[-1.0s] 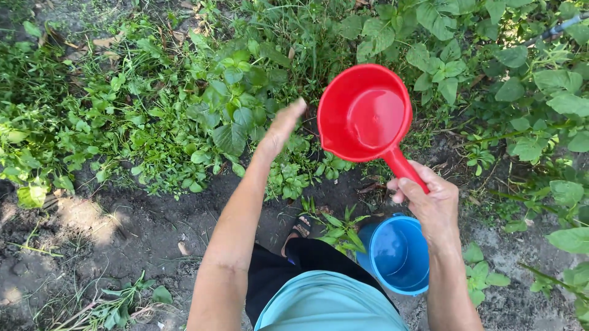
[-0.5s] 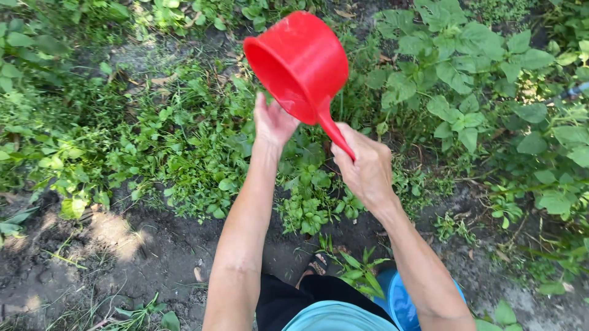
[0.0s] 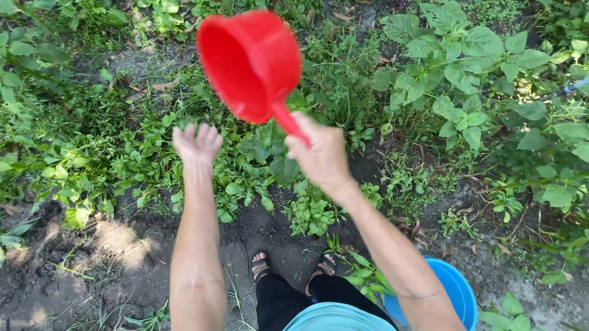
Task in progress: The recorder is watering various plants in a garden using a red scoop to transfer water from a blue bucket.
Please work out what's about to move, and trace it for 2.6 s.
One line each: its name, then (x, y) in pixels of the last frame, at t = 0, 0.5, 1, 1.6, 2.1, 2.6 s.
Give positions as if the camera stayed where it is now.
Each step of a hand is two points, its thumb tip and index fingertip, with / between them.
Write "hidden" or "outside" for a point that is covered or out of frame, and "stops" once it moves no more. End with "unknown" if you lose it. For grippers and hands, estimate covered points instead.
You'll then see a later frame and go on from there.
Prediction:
red plastic scoop: (251, 69) (243, 64) (374, 111) (400, 142) (453, 280) (424, 308)
left hand: (174, 122)/(189, 123) (191, 84)/(213, 81) (335, 145)/(345, 152) (331, 118)/(345, 120) (336, 173)/(344, 177) (320, 185)/(326, 188)
right hand: (287, 138)/(285, 111) (283, 145)/(280, 121) (381, 194)/(386, 175) (394, 218)/(408, 198) (440, 300)/(439, 297) (410, 309)/(412, 317)

